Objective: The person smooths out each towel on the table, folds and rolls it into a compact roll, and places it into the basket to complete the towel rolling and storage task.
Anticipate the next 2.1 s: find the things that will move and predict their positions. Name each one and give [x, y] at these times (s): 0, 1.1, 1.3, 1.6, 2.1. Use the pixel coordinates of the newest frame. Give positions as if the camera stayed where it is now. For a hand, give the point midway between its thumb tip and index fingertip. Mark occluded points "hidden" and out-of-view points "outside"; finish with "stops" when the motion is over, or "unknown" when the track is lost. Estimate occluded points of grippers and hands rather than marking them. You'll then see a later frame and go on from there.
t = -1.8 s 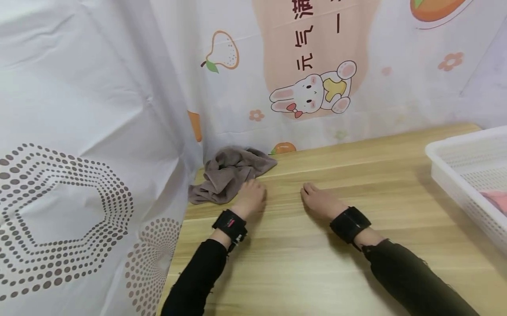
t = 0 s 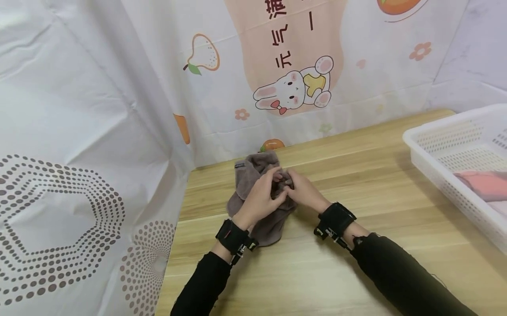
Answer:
gray-brown towel: [260, 195] [287, 195] [288, 196] [294, 193] hidden
left hand: [288, 181] [279, 200] [268, 186] [241, 170] unknown
right hand: [288, 181] [311, 172] [317, 177] [338, 170] unknown

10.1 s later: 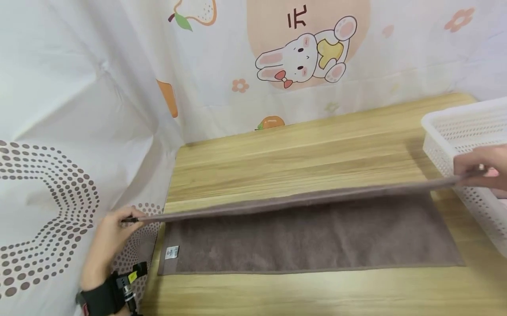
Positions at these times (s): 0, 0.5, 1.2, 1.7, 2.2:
gray-brown towel: [307, 230] [310, 238] [303, 230] [303, 216] [300, 219]
left hand: [148, 224] [167, 254] [269, 247] [287, 250] [278, 241]

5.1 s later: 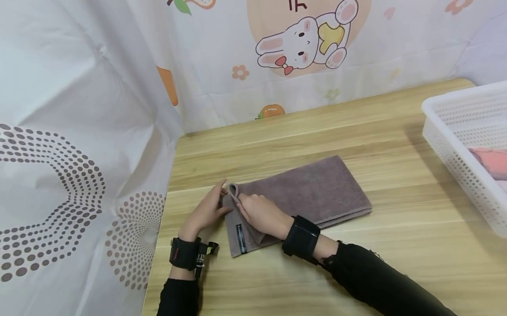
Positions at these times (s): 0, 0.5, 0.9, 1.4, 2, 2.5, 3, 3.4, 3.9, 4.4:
gray-brown towel: [303, 197] [301, 194] [294, 203] [307, 217] [314, 219] stops
left hand: [232, 194] [249, 190] [272, 215] [302, 244] [293, 169] [288, 158] [284, 164] [282, 169] [287, 167] [287, 166]
right hand: [242, 209] [266, 209] [322, 202] [311, 188] [320, 149] [323, 153] [330, 156] [335, 158] [328, 163] [324, 162]

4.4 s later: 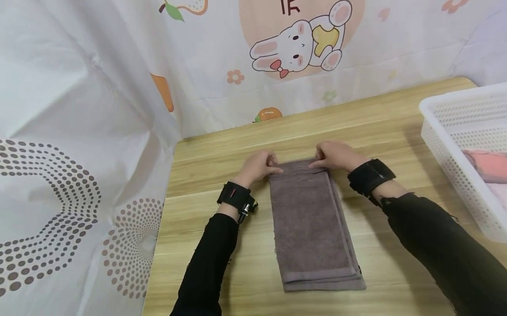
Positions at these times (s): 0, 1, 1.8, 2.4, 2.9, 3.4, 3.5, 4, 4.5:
gray-brown towel: [311, 223] [313, 227] [315, 219] [315, 221] [315, 220] [312, 214] [312, 203] stops
left hand: [285, 170] [284, 175] [288, 187] [290, 179] [291, 179] [289, 180] [286, 177] [293, 190] [296, 182]
right hand: [322, 165] [326, 172] [331, 178] [321, 174] [324, 174] [326, 175] [324, 171] [325, 186] [319, 180]

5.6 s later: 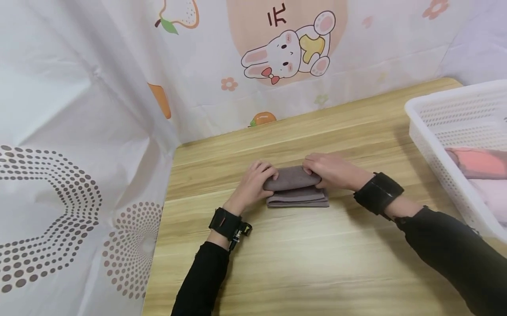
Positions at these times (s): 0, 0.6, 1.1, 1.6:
left hand: [280, 186] [287, 192] [291, 190] [284, 186]
right hand: [321, 181] [318, 200] [309, 190] [317, 184]

